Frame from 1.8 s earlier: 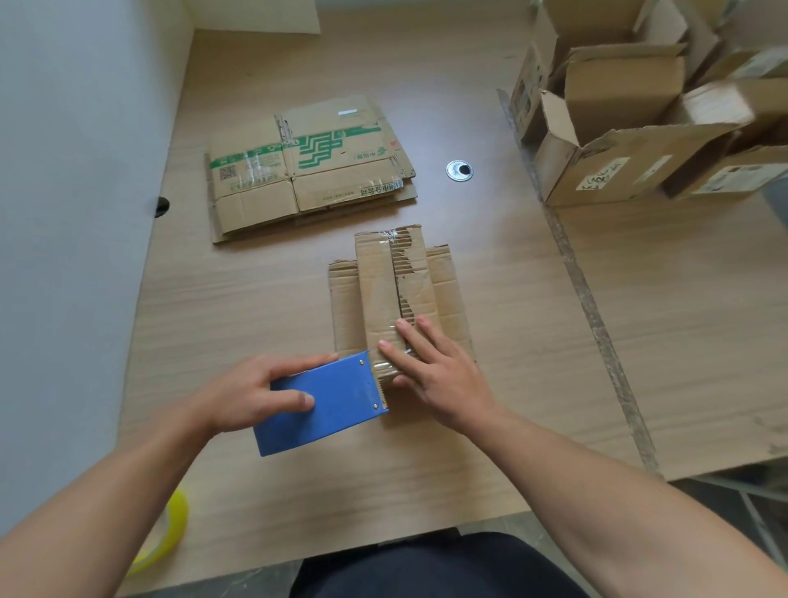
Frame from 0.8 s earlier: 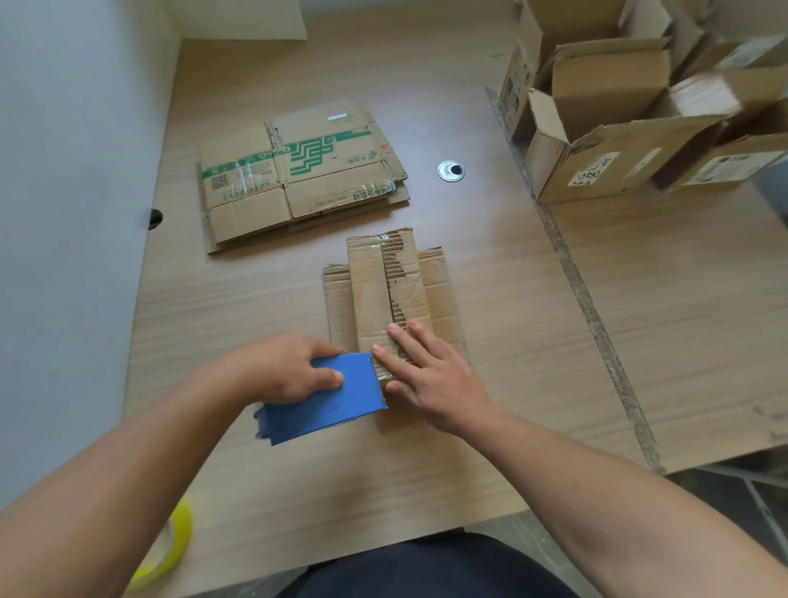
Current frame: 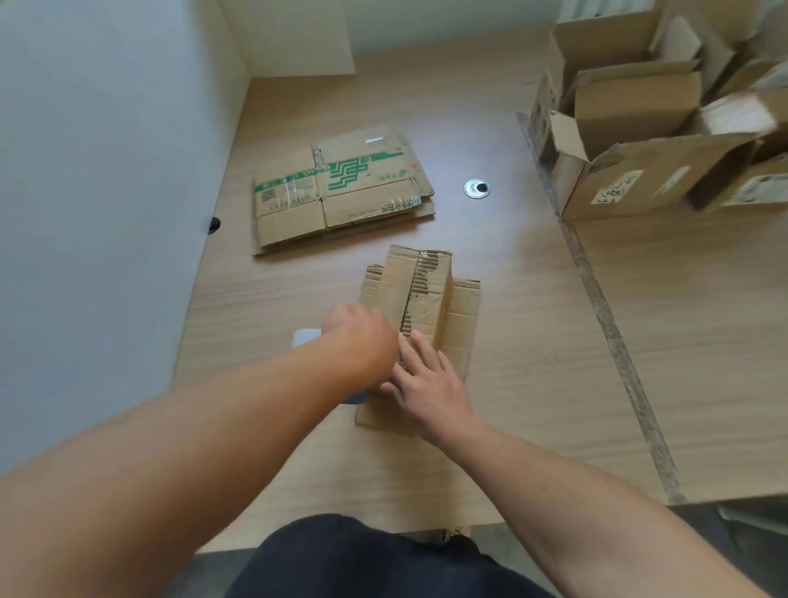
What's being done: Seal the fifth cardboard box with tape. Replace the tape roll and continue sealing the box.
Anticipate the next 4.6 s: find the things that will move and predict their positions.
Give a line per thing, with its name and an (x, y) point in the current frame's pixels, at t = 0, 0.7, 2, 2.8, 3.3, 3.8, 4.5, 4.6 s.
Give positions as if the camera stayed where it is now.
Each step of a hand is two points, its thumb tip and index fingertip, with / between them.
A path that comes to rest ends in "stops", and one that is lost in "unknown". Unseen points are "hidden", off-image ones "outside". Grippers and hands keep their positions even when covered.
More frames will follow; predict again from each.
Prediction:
blue tape dispenser: (323, 360) (267, 372) (294, 369) (281, 403) (272, 393) (255, 380) (255, 373) (255, 373)
small cardboard box: (415, 318) (407, 326) (408, 301) stops
nearly empty tape roll: hidden hidden (256, 385) (252, 419) (241, 411) (189, 392) (181, 397) (181, 397)
left hand: (370, 357)/(373, 334) (297, 347)/(300, 330) (295, 399)/(289, 348) (262, 447)/(269, 376) (267, 436)/(253, 372) (221, 409)/(186, 366) (214, 437)/(172, 403) (214, 463)/(170, 428)
right hand: (384, 380)/(382, 351) (387, 379)/(381, 345) (404, 355)/(400, 325) (300, 397)/(297, 367) (272, 397)/(279, 358) (262, 388)/(263, 344) stops

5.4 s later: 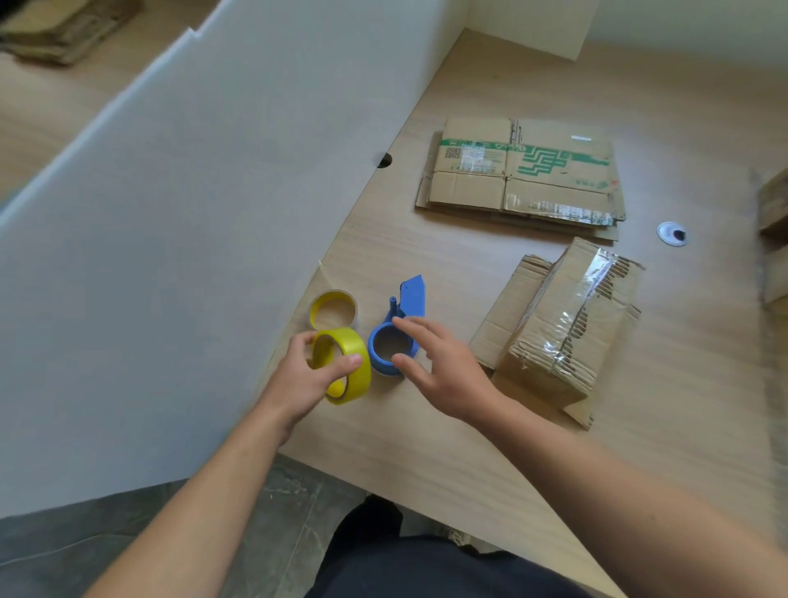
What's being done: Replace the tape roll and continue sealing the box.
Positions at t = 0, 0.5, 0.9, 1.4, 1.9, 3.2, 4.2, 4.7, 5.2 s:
full yellow tape roll: (340, 365) (409, 343) (464, 319) (473, 329) (482, 320) (577, 299) (575, 291) (606, 281) (675, 272)
left hand: (361, 358)/(328, 335) (394, 314)/(381, 328) (419, 327)/(414, 286) (448, 350)/(435, 274) (418, 274)/(421, 253) (540, 331)/(526, 247) (513, 296)/(526, 259) (527, 296)/(534, 268) (562, 292)/(573, 244)
right hand: (395, 354)/(395, 316) (417, 366)/(415, 345) (477, 335)/(466, 296) (470, 350)/(447, 338) (501, 313)/(485, 291) (532, 291)/(523, 284) (527, 306)/(521, 266) (557, 272)/(541, 245) (618, 245)/(590, 237)

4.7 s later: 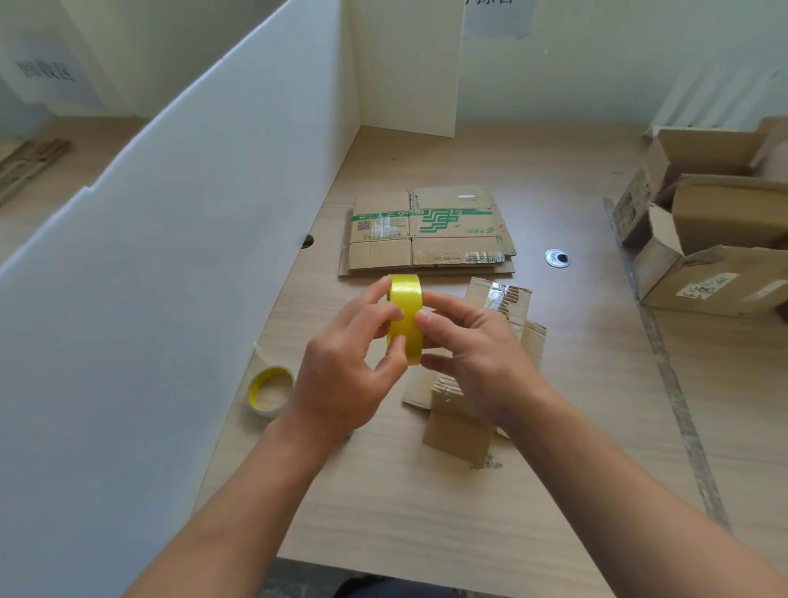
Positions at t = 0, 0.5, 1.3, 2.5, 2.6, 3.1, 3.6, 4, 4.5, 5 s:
full yellow tape roll: (404, 318) (423, 306) (427, 287) (426, 280) (428, 275) (433, 274) (431, 276) (435, 272) (448, 278) (438, 278)
left hand: (399, 338)/(399, 314) (417, 330)/(416, 291) (417, 292)/(417, 245) (412, 285)/(435, 276) (408, 281)/(435, 268) (420, 274)/(442, 258) (401, 238)/(422, 242) (451, 271)/(432, 201) (419, 230)/(442, 232) (398, 229)/(438, 266)
right hand: (416, 314)/(402, 295) (445, 286)/(429, 284) (434, 297)/(426, 273) (471, 255)/(457, 252) (439, 297)/(431, 278) (441, 296)/(439, 291) (442, 307)/(432, 293) (453, 300)/(428, 269) (476, 308)/(450, 260) (476, 301)/(452, 275)

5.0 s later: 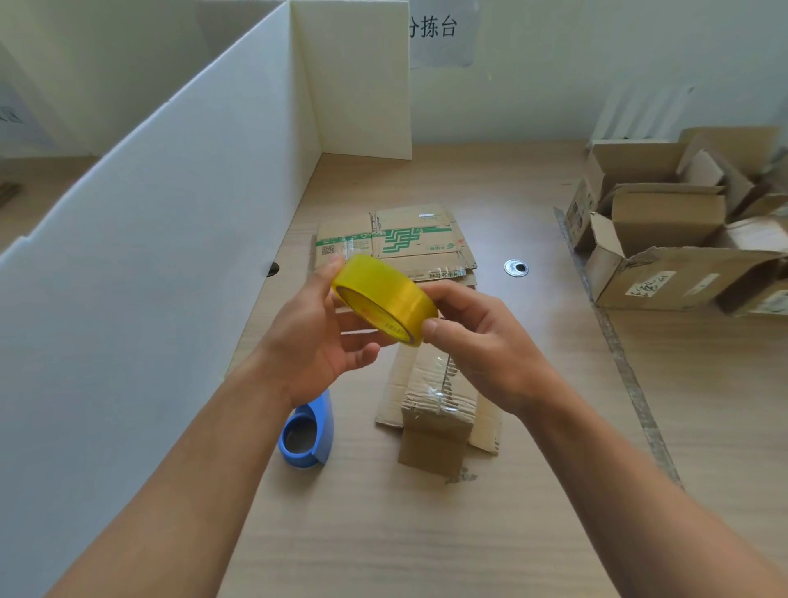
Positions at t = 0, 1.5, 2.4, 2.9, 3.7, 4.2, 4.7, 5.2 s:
full yellow tape roll: (384, 300) (396, 286) (411, 283) (418, 291) (430, 307) (426, 313) (437, 312) (438, 329)
left hand: (344, 256)/(387, 287) (384, 290)/(378, 225) (402, 296)/(438, 272) (404, 294)/(435, 270) (415, 317)/(446, 278) (417, 323)/(449, 287) (421, 338)/(459, 287) (423, 321)/(459, 300)
right hand: (418, 320)/(394, 297) (406, 321)/(394, 279) (422, 289)/(408, 277) (417, 260)/(435, 261) (432, 264)/(415, 250) (432, 257)/(414, 285) (448, 262)/(404, 300) (446, 284)/(426, 267)

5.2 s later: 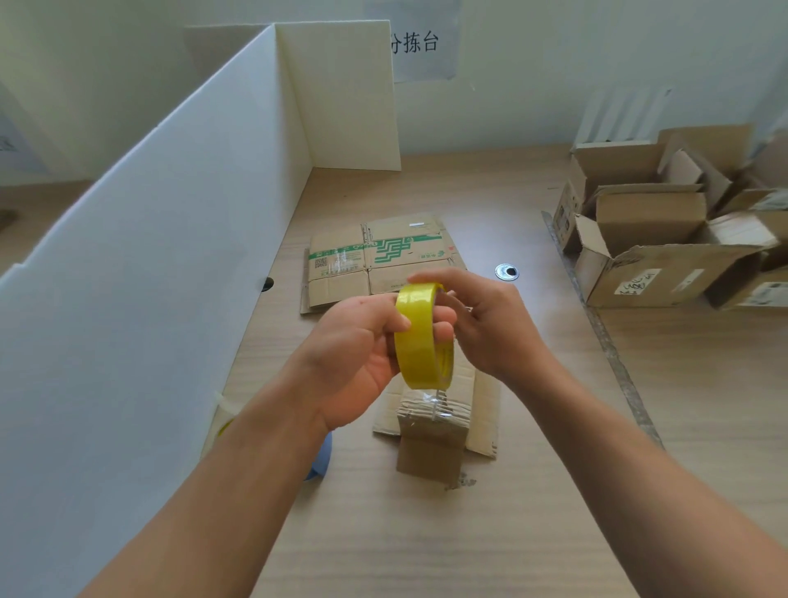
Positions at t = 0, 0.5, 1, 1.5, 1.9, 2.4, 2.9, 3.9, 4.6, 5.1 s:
full yellow tape roll: (424, 335) (431, 315) (420, 315) (436, 309) (435, 301) (431, 323) (429, 326) (427, 311) (437, 308) (426, 317)
left hand: (407, 329)/(443, 307) (418, 326)/(445, 287) (396, 299)/(426, 300) (423, 326)/(457, 286) (426, 330)/(449, 280) (419, 323)/(446, 299) (418, 330)/(455, 296) (413, 315)/(440, 285) (425, 336)/(449, 279) (411, 322)/(437, 286)
right hand: (430, 292)/(410, 276) (437, 291)/(420, 276) (436, 279)/(423, 270) (430, 297)/(414, 282) (423, 312)/(406, 316) (438, 284)/(414, 260) (433, 291)/(417, 274) (425, 298)/(410, 288) (412, 321)/(404, 326) (436, 275)/(420, 255)

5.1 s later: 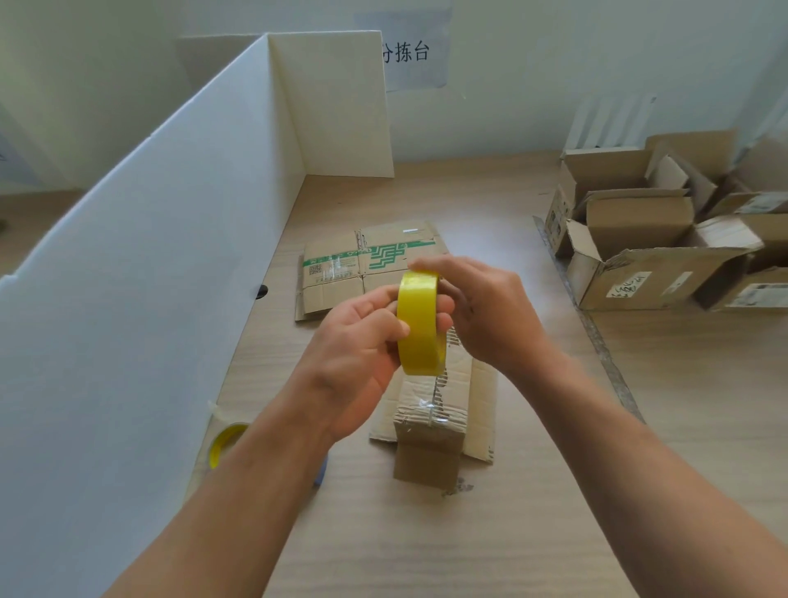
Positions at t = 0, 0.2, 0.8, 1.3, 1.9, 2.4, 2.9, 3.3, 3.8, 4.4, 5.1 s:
full yellow tape roll: (421, 323) (422, 327) (425, 302) (431, 297) (444, 282) (433, 290) (428, 298) (423, 323) (430, 316) (407, 317) (415, 325)
left hand: (406, 328)/(431, 292) (409, 339)/(434, 297) (417, 321)/(437, 270) (425, 313)/(446, 269) (433, 300)/(460, 252) (433, 269)/(451, 266) (427, 281)/(454, 296) (413, 285)/(429, 298) (422, 265)/(421, 282) (391, 269)/(415, 279) (416, 270)/(415, 293)
right hand: (431, 281)/(415, 262) (430, 292)/(419, 271) (426, 287)/(414, 270) (426, 298)/(409, 303) (428, 310)/(420, 320) (463, 263)/(451, 221) (454, 288)/(450, 287) (454, 328)/(445, 325) (458, 330)/(443, 313) (441, 327)/(413, 302) (439, 337)/(402, 313)

